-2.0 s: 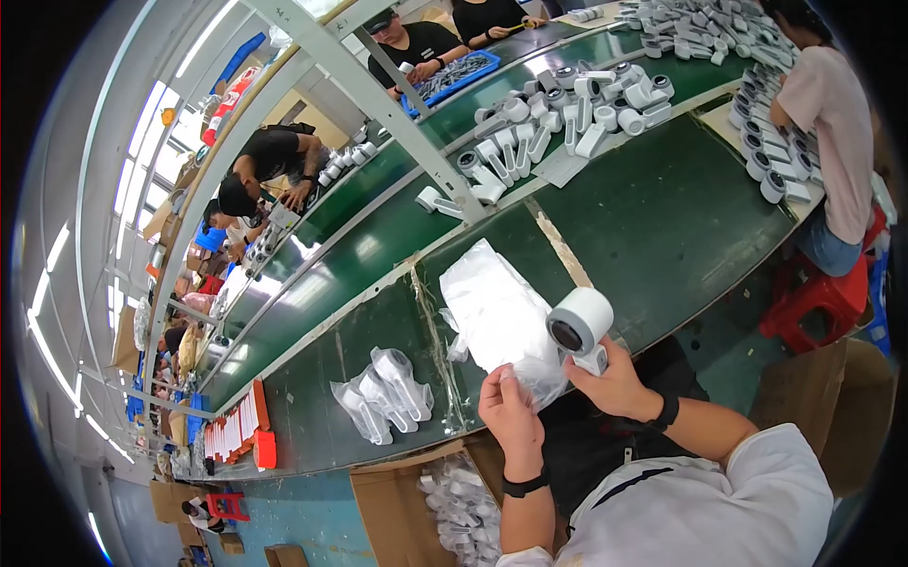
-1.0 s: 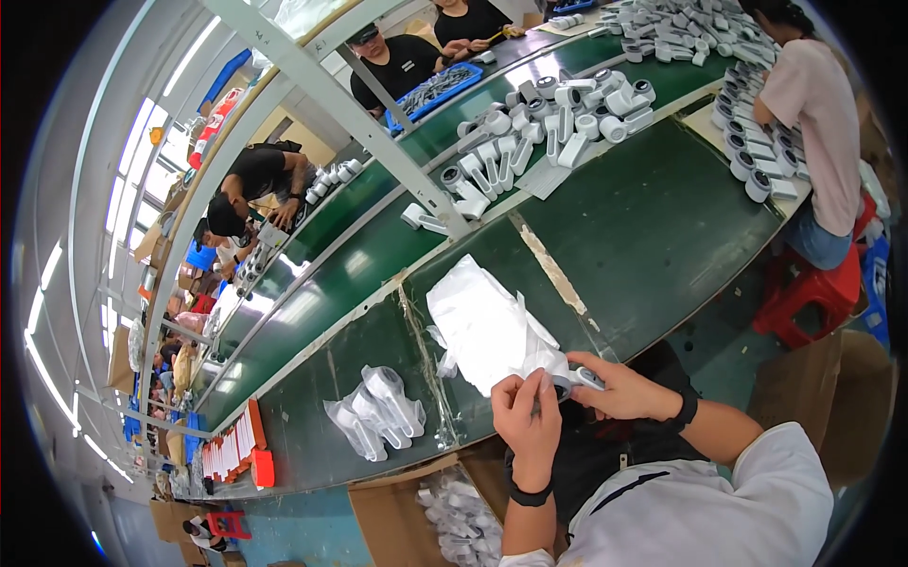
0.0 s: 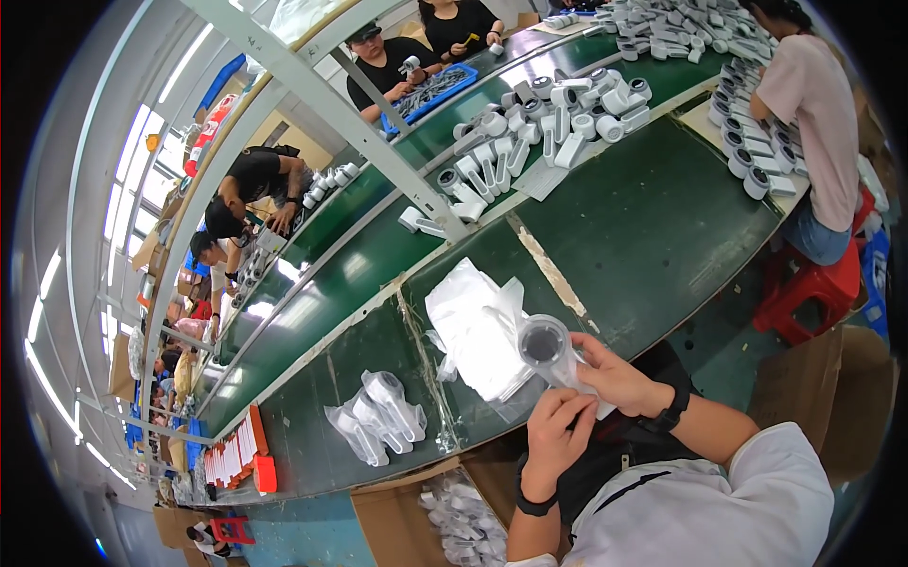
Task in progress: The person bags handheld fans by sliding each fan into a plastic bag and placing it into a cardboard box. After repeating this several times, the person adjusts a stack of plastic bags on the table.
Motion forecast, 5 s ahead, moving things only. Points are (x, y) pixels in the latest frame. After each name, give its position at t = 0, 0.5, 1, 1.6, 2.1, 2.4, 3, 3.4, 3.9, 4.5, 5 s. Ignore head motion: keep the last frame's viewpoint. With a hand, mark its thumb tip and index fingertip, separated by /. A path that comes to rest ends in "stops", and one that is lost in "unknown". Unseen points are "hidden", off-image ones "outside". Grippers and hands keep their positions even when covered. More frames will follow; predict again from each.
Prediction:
white handheld fan: (553, 357) (547, 365) (538, 363) (470, 380) (404, 394) stops
clear plastic bag: (536, 352) (535, 360) (535, 360) (476, 382) (410, 392) stops
white handheld fan: (573, 143) (573, 143) (573, 143) (573, 143) (573, 143) (573, 143) (573, 143) (574, 136) (574, 161) (602, 334) (556, 345)
left hand: (589, 401)/(589, 393) (553, 392)/(546, 370) (556, 397)/(549, 369) (508, 403)/(481, 385) (431, 414)/(406, 416) (463, 406)/(439, 406) (480, 411)/(472, 408) (482, 419)/(474, 417) (493, 407)/(485, 405) (520, 385)/(518, 385) (532, 385)/(541, 386)
right hand: (569, 362)/(558, 336) (557, 383)/(567, 341) (565, 360)/(561, 348) (564, 399)/(560, 395) (576, 375)/(574, 370) (576, 356)/(572, 344) (571, 166)/(584, 150) (564, 149)/(578, 136) (593, 172)/(580, 157) (602, 376)/(598, 353) (550, 387)/(552, 357)

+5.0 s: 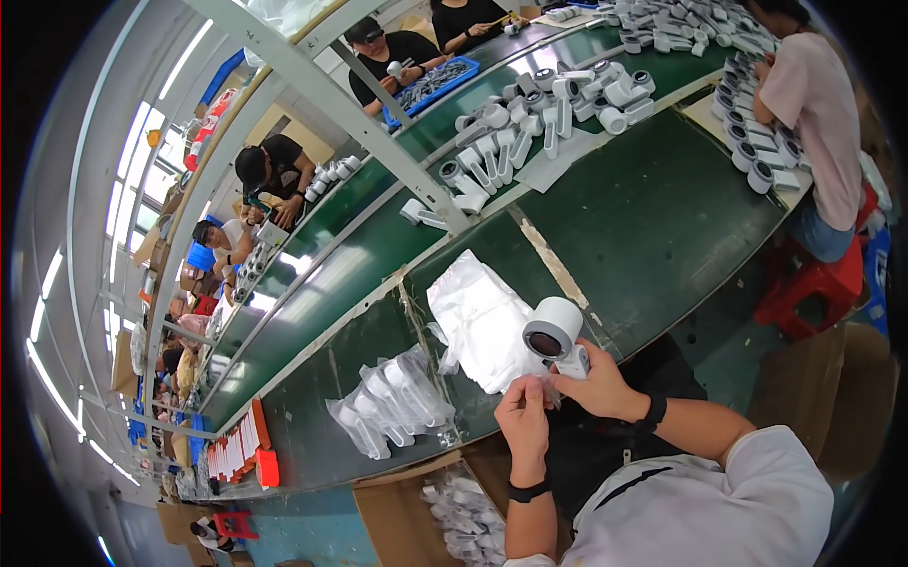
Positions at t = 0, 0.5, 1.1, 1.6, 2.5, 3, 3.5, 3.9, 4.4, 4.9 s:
white handheld fan: (559, 337) (572, 321) (589, 342) (576, 395) (551, 361) (479, 388) (335, 463) (349, 436) stops
clear plastic bag: (499, 337) (511, 348) (518, 345) (521, 345) (548, 356) (484, 384) (336, 461) (349, 435) stops
left hand: (534, 378)/(544, 379) (505, 384)/(517, 387) (512, 372)/(517, 370) (538, 372)/(538, 371) (578, 389)/(562, 365) (512, 406)/(495, 387) (355, 472)/(340, 481) (355, 442)/(338, 449) (408, 411)/(377, 421) (401, 415)/(373, 425)
right hand: (553, 380)/(555, 350) (563, 361)/(568, 340) (589, 372)/(590, 343) (602, 406)/(580, 368) (565, 371)/(565, 336) (570, 382)/(567, 377) (580, 352)/(579, 350) stops

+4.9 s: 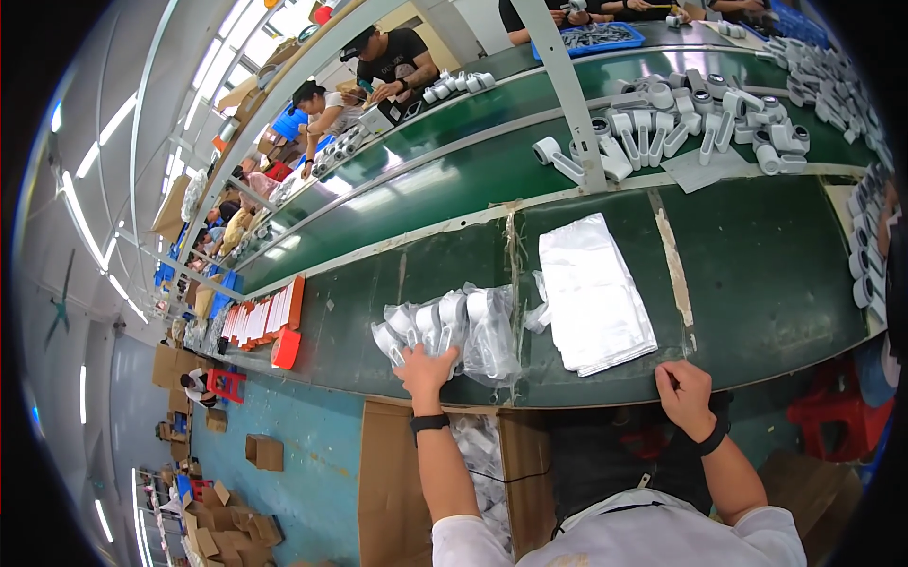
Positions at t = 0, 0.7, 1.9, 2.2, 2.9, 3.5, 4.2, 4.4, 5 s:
white handheld fan: (485, 329) (485, 329) (485, 329) (485, 329) (483, 331) (407, 473) hidden hidden hidden
clear plastic bag: (490, 333) (490, 333) (490, 333) (490, 333) (486, 328) (408, 471) hidden hidden hidden
white handheld fan: (390, 346) (388, 343) (454, 504) (445, 488) hidden hidden hidden hidden hidden
clear plastic bag: (390, 346) (388, 343) (454, 504) (445, 488) hidden hidden hidden hidden hidden
bunch of bagged white fans: (430, 327) (424, 329) (470, 488) (467, 483) hidden hidden hidden hidden hidden
left hand: (454, 350)/(419, 348) (452, 350)/(418, 347) (490, 497)/(470, 509) (491, 488)/(474, 492) (502, 359)/(470, 343) (415, 490)/(405, 489) (429, 449)/(426, 444) (460, 398)/(456, 388) (519, 352)/(514, 345)
right hand: (661, 369)/(662, 370) (665, 367)/(666, 367) (673, 362)/(673, 361) (675, 363)/(675, 362) (660, 372)/(662, 373) (664, 370)/(665, 370) (661, 369)/(663, 372) (659, 371)/(662, 374) (754, 231)/(762, 218)

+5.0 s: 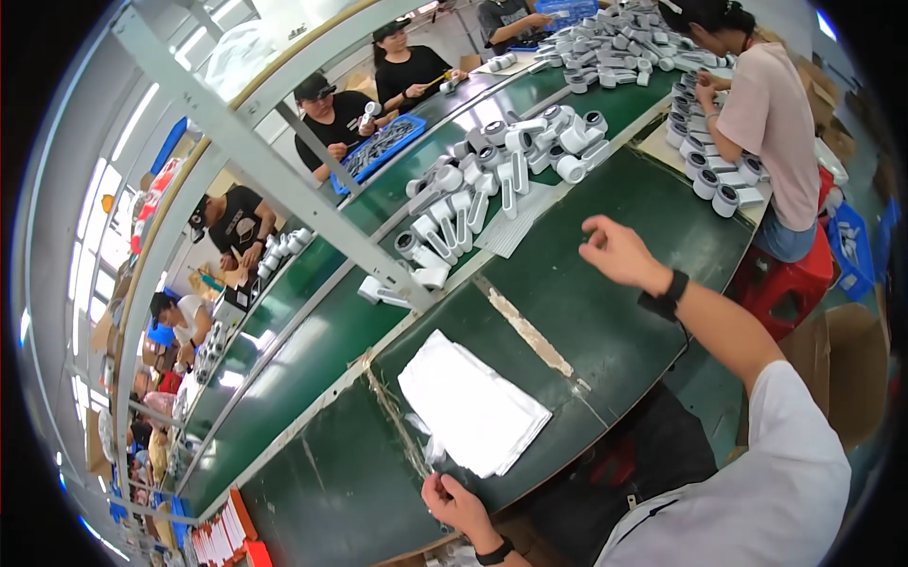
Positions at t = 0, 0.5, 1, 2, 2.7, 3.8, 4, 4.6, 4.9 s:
white handheld fan: (582, 137) (582, 137) (581, 144) (615, 298) (617, 398) (579, 380) (580, 386) (580, 471) (574, 459)
clear plastic bag: hidden hidden hidden hidden (473, 399) (498, 418) (500, 420) (504, 428) (509, 427)
left hand: (443, 478)/(435, 474) (440, 492)/(439, 490) (439, 494)/(440, 493) (446, 472)/(436, 469) (486, 416)/(476, 415) (507, 444)/(514, 444) (510, 442)/(517, 443) (536, 459)/(538, 458) (543, 461)/(543, 459)
right hand: (586, 249)/(589, 230) (613, 161)/(601, 127) (613, 169)/(592, 136) (622, 332)/(613, 306) (622, 428)/(617, 413) (573, 426)/(572, 400) (578, 431)/(576, 403) (618, 473)/(571, 436) (603, 468)/(568, 426)

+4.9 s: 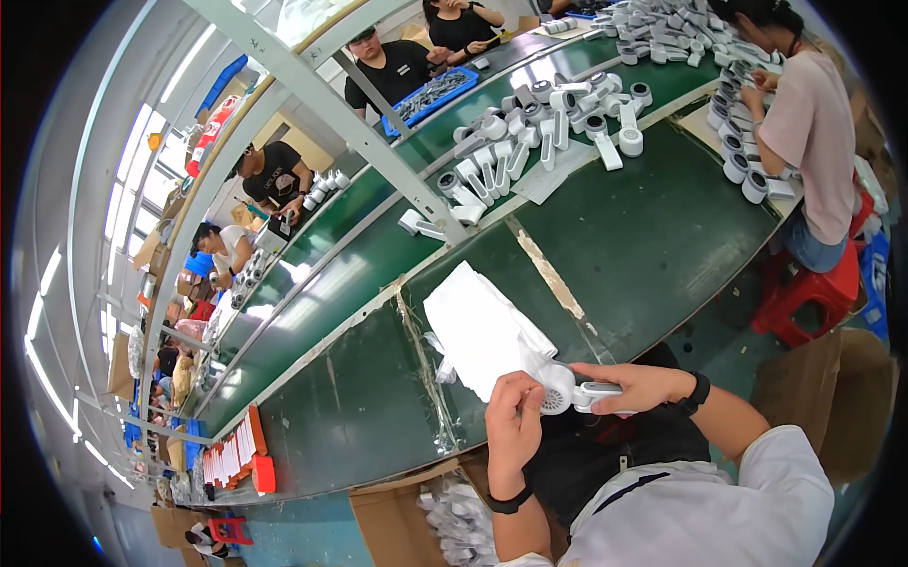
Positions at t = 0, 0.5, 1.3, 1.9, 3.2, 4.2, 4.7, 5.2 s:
white handheld fan: (567, 391) (566, 408) (553, 356) (384, 418) (378, 412) stops
clear plastic bag: (514, 350) (515, 355) (557, 353) (391, 414) (376, 409) stops
white handheld fan: (467, 214) (467, 214) (467, 214) (467, 214) (510, 188) (594, 332) (574, 308) (594, 412)
clear plastic bag: hidden hidden hidden hidden hidden (488, 324) (504, 344) (515, 345)
left hand: (539, 389)/(540, 388) (533, 388)/(535, 389) (557, 399)/(532, 380) (417, 428)/(409, 426) (403, 426)/(375, 436) (516, 357)/(514, 354) (508, 367)/(514, 369) (531, 359)/(537, 360)
right hand: (595, 411)/(570, 366) (603, 419)/(563, 367) (567, 366)/(564, 345) (538, 395)/(537, 390) (554, 214)/(541, 206) (590, 392)/(585, 369) (565, 358)/(570, 343) (629, 419)/(599, 368)

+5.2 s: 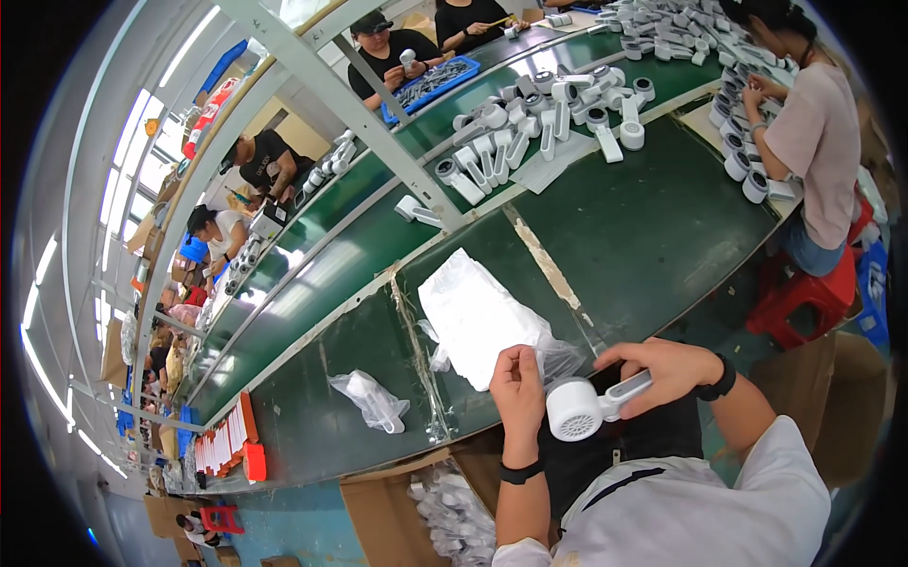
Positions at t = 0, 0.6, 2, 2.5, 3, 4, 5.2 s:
white handheld fan: (590, 404) (564, 360) (409, 422) (354, 426) (356, 414) stops
clear plastic bag: (511, 335) (516, 338) (424, 419) (352, 424) (354, 415) stops
white handheld fan: (458, 181) (458, 181) (458, 181) (458, 181) (458, 181) (457, 178) (593, 288)
left hand: (526, 349)/(532, 350) (542, 368)/(537, 366) (439, 436)/(426, 423) (371, 433)/(359, 443) (385, 425)/(378, 423) (454, 401)/(457, 402) (498, 333)/(490, 326)
right hand: (625, 412)/(596, 360) (587, 386)/(571, 351) (554, 387)/(554, 386) (568, 353)/(568, 350) (566, 356)/(565, 350) (471, 196)/(474, 193) (616, 350)/(590, 297)

